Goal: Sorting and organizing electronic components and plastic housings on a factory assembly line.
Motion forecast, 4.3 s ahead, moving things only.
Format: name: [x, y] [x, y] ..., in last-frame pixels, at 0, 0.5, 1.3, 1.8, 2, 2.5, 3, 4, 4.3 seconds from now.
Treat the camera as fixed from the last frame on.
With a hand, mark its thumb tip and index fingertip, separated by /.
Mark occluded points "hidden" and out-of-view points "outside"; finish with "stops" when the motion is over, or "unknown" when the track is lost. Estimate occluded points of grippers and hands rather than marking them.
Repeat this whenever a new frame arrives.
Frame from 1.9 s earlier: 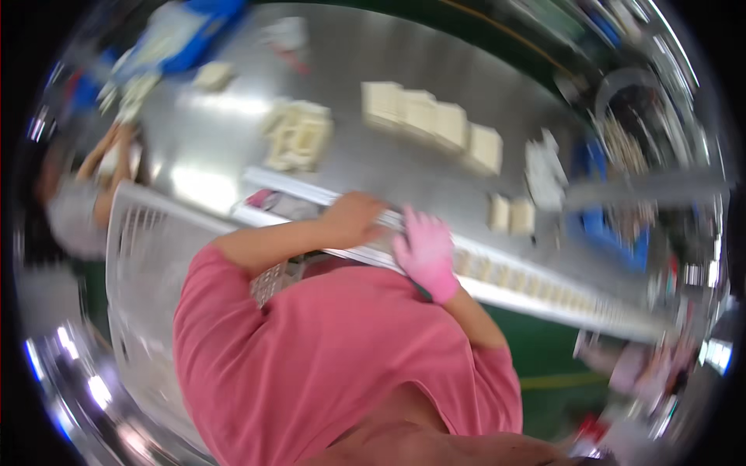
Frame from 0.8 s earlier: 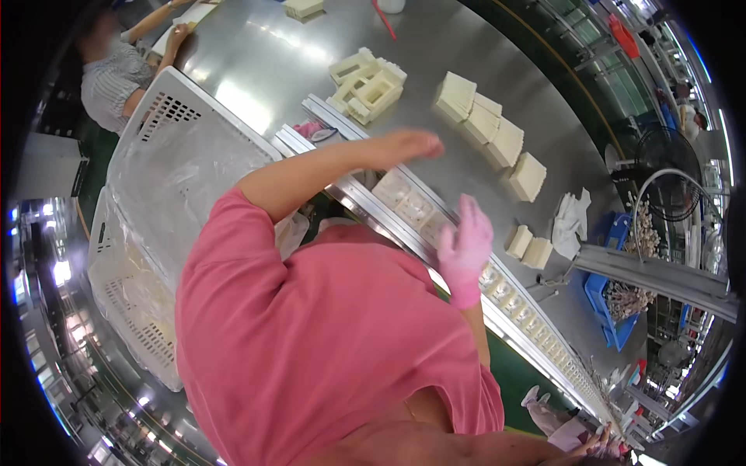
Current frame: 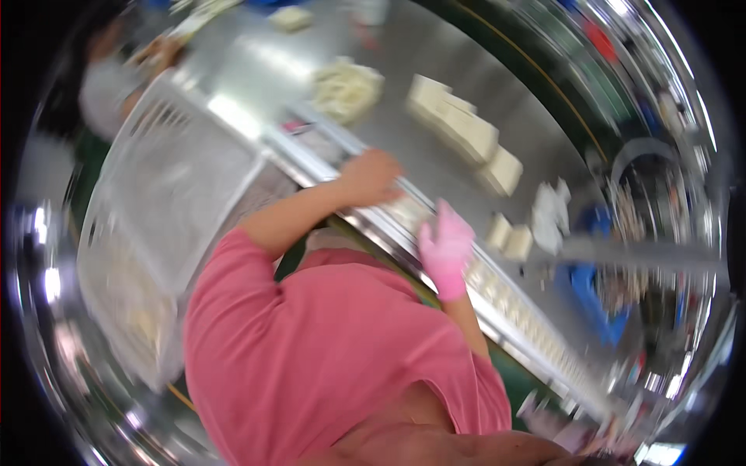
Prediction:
bundle of yellow and purple wired components: hidden hidden hidden [633, 311] [633, 311] [626, 289] [629, 301] [592, 318] [601, 316]
row of cream plastic housings: [420, 221] [533, 310] stops
left hand: [395, 193]/[395, 174] [409, 181]/[418, 165] [537, 330]/[553, 324] [557, 335]/[560, 325] [567, 330]/[571, 319] [556, 318]/[556, 308] [571, 331]/[572, 322] [576, 234]/[575, 230] [569, 225]/[568, 220]
right hand: [428, 225]/[443, 204] [470, 261]/[501, 252] [515, 376]/[528, 369] [557, 385]/[565, 378] [589, 368]/[597, 362] [614, 288]/[614, 289] [622, 299]/[621, 300] [582, 319]/[578, 313] [585, 320]/[579, 313]

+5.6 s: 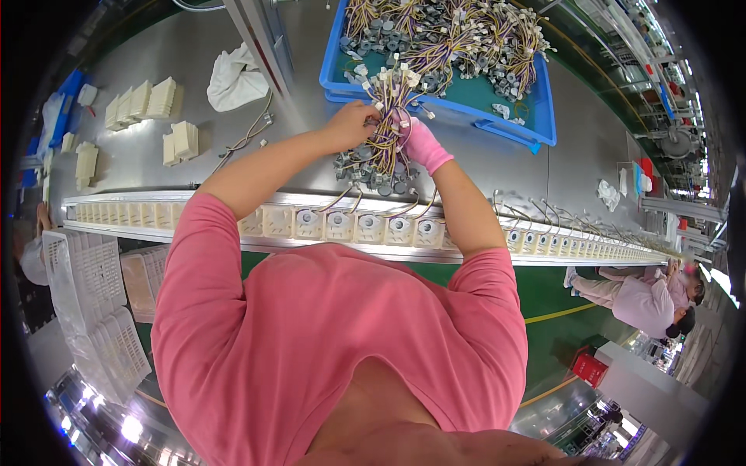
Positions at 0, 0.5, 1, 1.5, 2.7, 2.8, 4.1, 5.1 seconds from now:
bundle of yellow and purple wired components: [385, 132] [381, 132] [382, 133] [391, 135] [363, 143] [364, 142] [366, 123] [366, 123]
bundle of yellow and purple wired components: [439, 54] [439, 54] [439, 54] [439, 54] [431, 56] [429, 55] [450, 145] [448, 150]
left hand: [374, 126]/[375, 120] [366, 117]/[362, 115] [314, 129]/[316, 116] [394, 140]/[395, 129] [330, 120]/[328, 89] [332, 117]/[330, 86] [449, 131]/[446, 120] [442, 142]/[434, 145]
right hand: [392, 131]/[386, 121] [382, 131]/[376, 122] [385, 128]/[393, 126] [428, 137]/[422, 139] [429, 47]/[432, 51] [428, 47]/[431, 53] [460, 141]/[443, 124] [463, 142]/[462, 146]

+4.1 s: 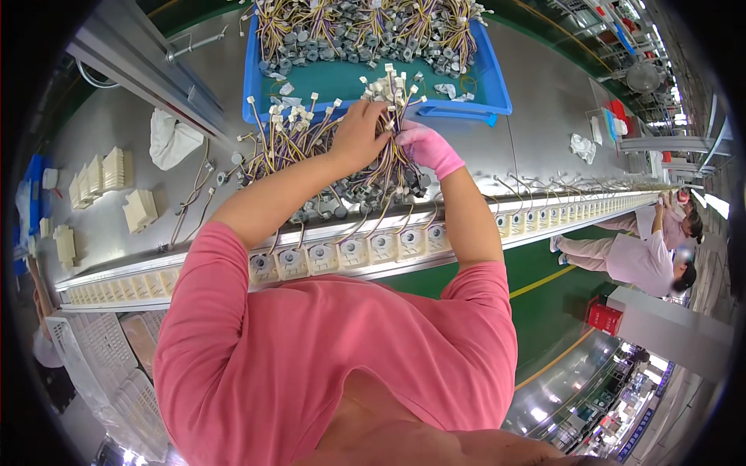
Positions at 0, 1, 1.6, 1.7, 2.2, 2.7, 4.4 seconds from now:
left hand: [388, 130]/[381, 120] [384, 142]/[378, 146] [391, 162]/[388, 162] [384, 165]/[383, 164] [292, 91]/[296, 77] [266, 116]/[279, 91] [271, 97]/[277, 82]
right hand: [401, 138]/[381, 123] [407, 136]/[408, 140] [466, 98]/[453, 102] [469, 97]/[456, 102] [434, 77]/[428, 75] [461, 84]/[465, 80] [414, 100]/[422, 103]

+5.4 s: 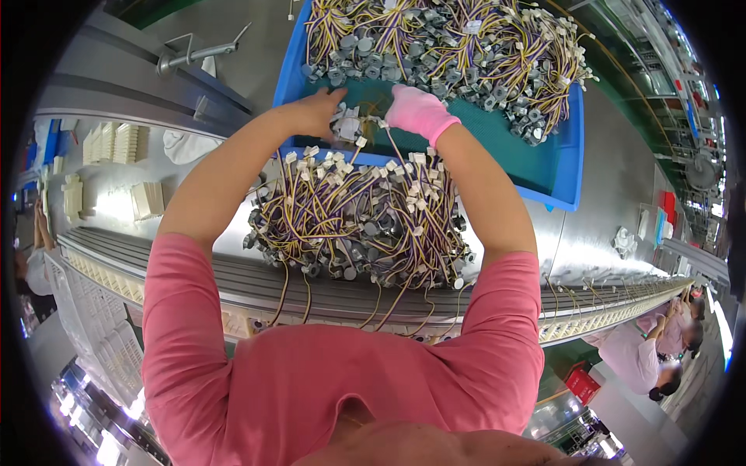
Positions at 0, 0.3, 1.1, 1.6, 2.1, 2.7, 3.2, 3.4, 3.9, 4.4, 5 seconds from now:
bunch of rubber bands and paper scraps: [356, 122] [354, 120] [315, 74] [234, 114] [177, 202] [144, 380] [164, 423] [163, 434] [172, 446] [145, 439] [111, 402]
small white paper scrap: hidden hidden hidden [431, 87] [604, 228] [378, 368] [180, 387] [165, 380] [161, 430] [144, 417] [103, 375]
left hand: [328, 125]/[341, 94] [351, 137]/[366, 94] [317, 71]/[324, 60] [237, 110]/[242, 105] [167, 206]/[165, 181] [141, 390]/[130, 382] [161, 430]/[157, 427] [161, 439]/[159, 436] [167, 451]/[167, 451] [141, 442]/[141, 441] [108, 404]/[108, 403]
right hand: [384, 124]/[389, 111] [357, 126]/[365, 120] [359, 138]/[346, 123] [441, 80]/[439, 80] [614, 227]/[611, 227] [383, 375]/[392, 358] [175, 387]/[176, 383] [159, 378]/[161, 377] [155, 426]/[157, 426] [141, 414]/[142, 414] [100, 372]/[101, 373]

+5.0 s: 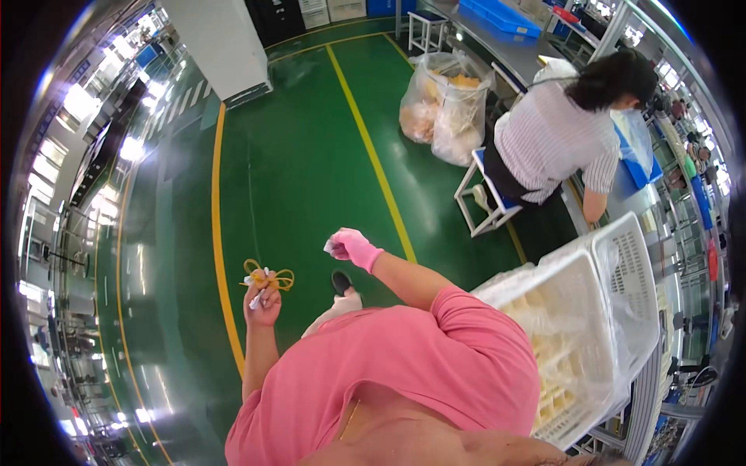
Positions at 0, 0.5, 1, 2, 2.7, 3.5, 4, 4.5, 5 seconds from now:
bunch of rubber bands and paper scraps: [266, 283] [356, 77] [433, 48] [449, 71] hidden hidden hidden hidden hidden
small white paper scrap: [331, 247] [448, 185] [461, 117] hidden hidden hidden hidden hidden hidden
left hand: [260, 277]/[260, 275] [357, 74]/[359, 72] [436, 46]/[436, 47] [424, 103]/[422, 106] [433, 153]/[432, 150] [379, 330]/[380, 332] [411, 433]/[413, 433] outside [537, 465]/[537, 462]
right hand: [337, 237]/[335, 240] [454, 181]/[451, 182] [467, 117]/[468, 119] [452, 99]/[454, 107] [308, 192]/[307, 195] [306, 290]/[305, 292] [327, 420]/[321, 420] [372, 454]/[370, 455] outside

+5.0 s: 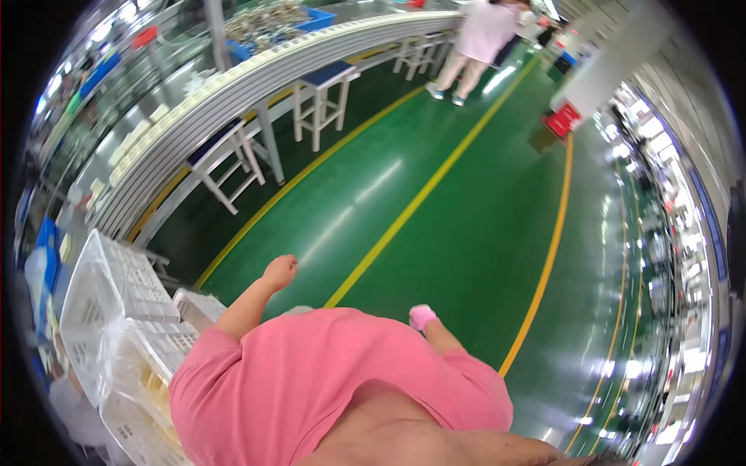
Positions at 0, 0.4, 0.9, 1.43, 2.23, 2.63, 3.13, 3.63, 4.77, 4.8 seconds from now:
row of cream plastic housings: [163, 122] [163, 122] [163, 122] [163, 122] [163, 122] [163, 122] [202, 147] [219, 155] [226, 158] [228, 156]
single wired component: hidden hidden hidden [274, 46] [278, 13] [280, 34] [230, 64] [258, 62] [264, 59] [265, 57]
left hand: [295, 265]/[294, 263] [255, 217]/[255, 215] [223, 113]/[224, 109] [203, 91]/[203, 89] [214, 70]/[216, 68] [125, 140]/[116, 141] [112, 221]/[107, 221] [116, 227]/[110, 220] [124, 220]/[122, 225] [125, 220]/[122, 225]
right hand: [414, 321]/[414, 320] [336, 193]/[331, 196] [306, 86]/[302, 85] [277, 55]/[277, 55] [278, 12]/[276, 13] [282, 29]/[279, 32] [229, 62]/[226, 66] [258, 63]/[262, 63] [264, 61]/[267, 62] [265, 60]/[269, 61]

